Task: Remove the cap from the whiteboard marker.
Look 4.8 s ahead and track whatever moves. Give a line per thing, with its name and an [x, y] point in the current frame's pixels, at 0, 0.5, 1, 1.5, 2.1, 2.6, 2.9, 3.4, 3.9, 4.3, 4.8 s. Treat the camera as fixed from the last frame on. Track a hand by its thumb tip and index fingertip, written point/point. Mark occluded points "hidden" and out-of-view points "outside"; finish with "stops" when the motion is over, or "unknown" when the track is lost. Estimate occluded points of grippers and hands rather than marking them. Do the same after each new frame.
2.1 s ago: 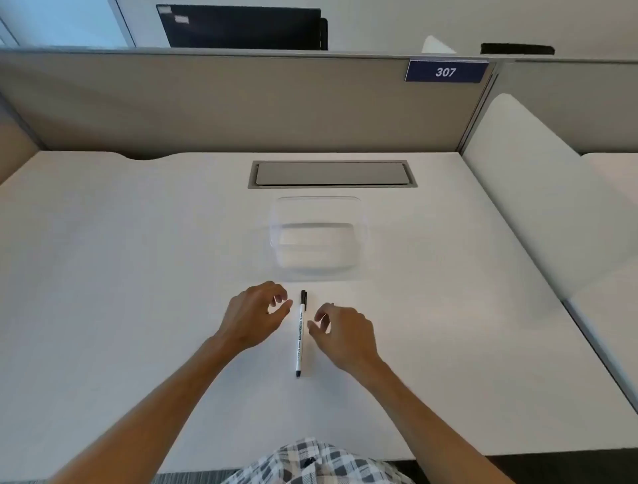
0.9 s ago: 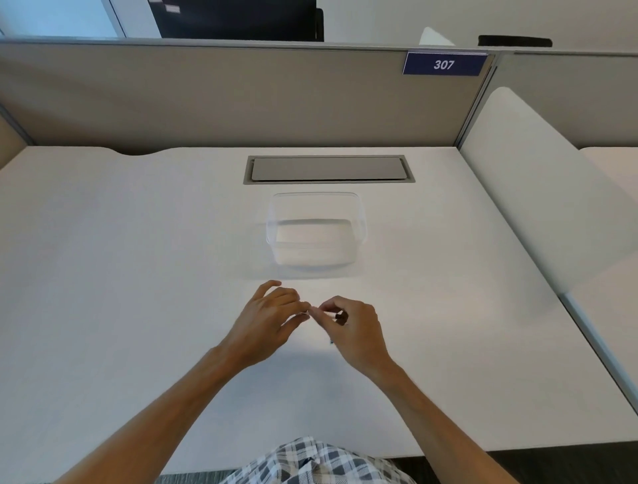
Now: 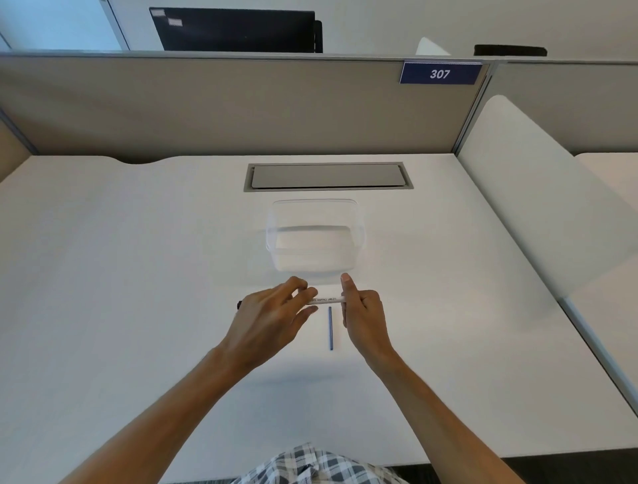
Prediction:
white whiteboard marker with black cap: [309, 300] [326, 291] [329, 282] [325, 278] [305, 271] [321, 270] [333, 274] [317, 260] [312, 263] [312, 267] [314, 269]
left hand: [313, 310]/[311, 301] [321, 289]/[317, 305] [324, 282]/[322, 289] [320, 278]/[311, 284] [319, 284]/[315, 271] [323, 274]/[316, 282] [327, 275]/[321, 291] [314, 266]/[311, 263] [308, 264]/[308, 262] [308, 272]/[310, 265] [309, 273]/[311, 267]
right hand: [342, 274]/[354, 318] [350, 257]/[363, 304] [351, 248]/[364, 297] [348, 249]/[358, 297] [349, 241]/[360, 290] [363, 233]/[369, 288] [376, 230]/[375, 271] [353, 241]/[351, 282] [343, 255]/[337, 260] [348, 253]/[338, 273] [349, 250]/[343, 275]

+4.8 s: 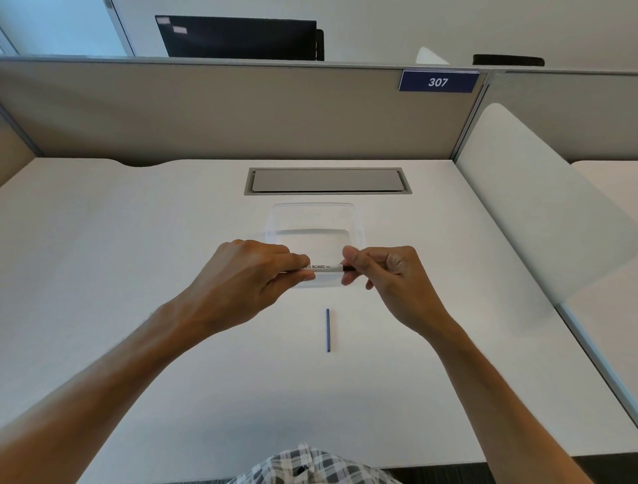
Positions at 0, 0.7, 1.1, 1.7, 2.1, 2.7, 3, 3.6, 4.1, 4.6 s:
left hand: [307, 272]/[308, 267] [302, 269]/[305, 264] [300, 266]/[300, 264] [302, 269]/[304, 268] [302, 268]/[304, 263] [302, 267]/[304, 263] [301, 267]/[303, 263] [305, 264]/[315, 255] [316, 269]/[333, 259] [308, 269]/[327, 277]
right hand: [346, 251]/[340, 275] [344, 251]/[336, 280] [335, 267]/[332, 268] [337, 264]/[333, 269] [341, 248]/[330, 272] [333, 258]/[329, 265] [339, 251]/[331, 273] [338, 249]/[331, 272] [333, 256]/[326, 275] [323, 274]/[319, 281]

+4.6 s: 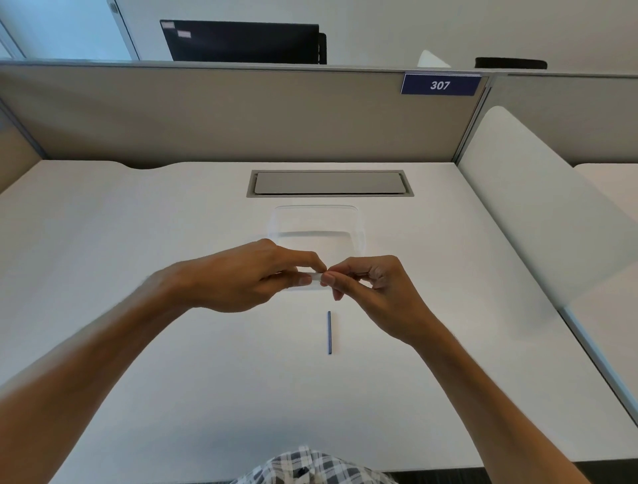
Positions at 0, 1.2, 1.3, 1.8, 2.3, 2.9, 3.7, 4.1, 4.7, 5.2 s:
white whiteboard marker with black cap: [315, 276] [302, 268] [298, 264] [307, 274] [298, 265] [264, 259] [269, 257] [269, 257] [268, 259] [265, 260]
short black marker end cap: hidden hidden hidden [316, 273] [319, 264] [322, 264] [325, 260] [326, 259] [322, 262] [322, 263]
left hand: [309, 271]/[328, 279] [313, 270]/[325, 271] [312, 267]/[325, 272] [308, 272]/[319, 284] [300, 265]/[298, 276] [294, 259]/[293, 263] [286, 260]/[284, 264] [289, 259]/[290, 260] [287, 262]/[290, 262] [283, 263]/[286, 264]
right hand: [324, 276]/[320, 283] [323, 262]/[329, 294] [324, 260]/[329, 291] [323, 267]/[319, 273] [326, 253]/[320, 277] [326, 267]/[324, 258] [334, 250]/[327, 272] [336, 250]/[330, 257] [331, 260]/[330, 264] [334, 266]/[331, 265]

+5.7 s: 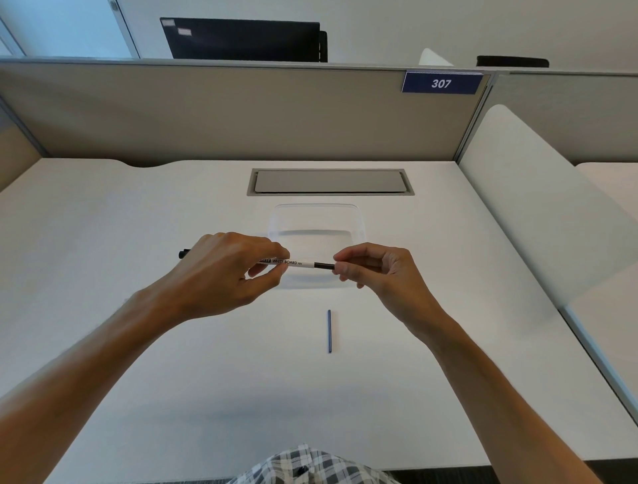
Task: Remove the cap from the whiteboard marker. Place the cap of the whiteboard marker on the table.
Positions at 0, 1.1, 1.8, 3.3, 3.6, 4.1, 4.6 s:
white whiteboard marker with black cap: [266, 260] [264, 267] [264, 266] [259, 280] [256, 280] [258, 288] [278, 299]
short black marker end cap: [324, 265] [323, 275] [321, 270] [302, 323] stops
left hand: [284, 265]/[288, 264] [282, 271]/[288, 271] [282, 270]/[286, 269] [278, 283]/[283, 284] [276, 283]/[280, 285] [280, 288]/[283, 291] [294, 301]/[294, 303]
right hand: [338, 265]/[335, 263] [337, 279]/[334, 274] [335, 279]/[335, 274] [305, 338]/[311, 339] [303, 340]/[311, 342] [306, 324]/[308, 324] [316, 291]/[309, 310]

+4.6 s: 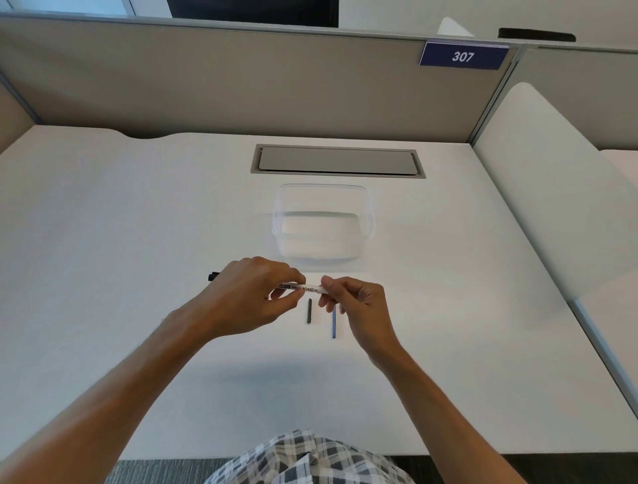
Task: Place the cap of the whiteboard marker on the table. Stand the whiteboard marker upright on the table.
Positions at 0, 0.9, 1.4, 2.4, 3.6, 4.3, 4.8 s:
white whiteboard marker with black cap: [285, 285] [289, 287] [313, 277] [287, 292] [285, 284] [285, 286] [288, 252]
left hand: [301, 288]/[302, 290] [286, 279]/[281, 283] [253, 293]/[245, 281] [239, 325]/[231, 292] stops
right hand: [324, 278]/[317, 297] [307, 294]/[309, 289] [302, 299]/[303, 298] [284, 309]/[284, 307] [282, 294]/[285, 289] [283, 297]/[284, 293] [283, 273]/[285, 271]

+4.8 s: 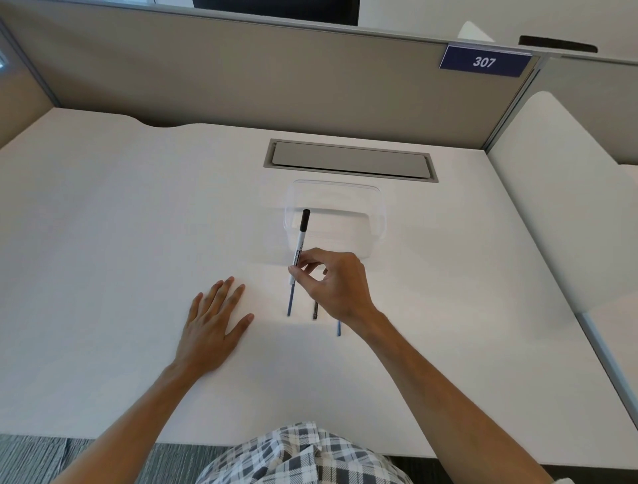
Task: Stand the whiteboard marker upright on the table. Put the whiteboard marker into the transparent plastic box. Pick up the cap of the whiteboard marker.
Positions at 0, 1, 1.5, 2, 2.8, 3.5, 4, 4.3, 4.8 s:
white whiteboard marker with black cap: [300, 247] [303, 287] [283, 308] [272, 308] [255, 305] [257, 300] [260, 303] [262, 303] [265, 305]
thin blue ink refill: [291, 298] [293, 293] [293, 293] [293, 293] [292, 277] [327, 237] stops
thin blue ink refill: [339, 327] [339, 327] [339, 327] [339, 327] [339, 327] [339, 327] [339, 327] [339, 327] [341, 308]
left hand: [246, 316]/[239, 283] [268, 298]/[263, 275] [272, 310]/[277, 303] [261, 310]/[264, 306] [243, 309]/[248, 303] [246, 305]/[251, 298] [249, 307]/[254, 302] [252, 307]/[257, 301] [255, 310]/[259, 305]
right hand: [294, 267]/[296, 265] [312, 293]/[314, 294] [292, 304]/[294, 307] [308, 284]/[305, 289] [298, 279]/[300, 283] [331, 189]/[336, 193] [339, 264]/[341, 268] [343, 303]/[345, 304] [339, 315]/[343, 320]

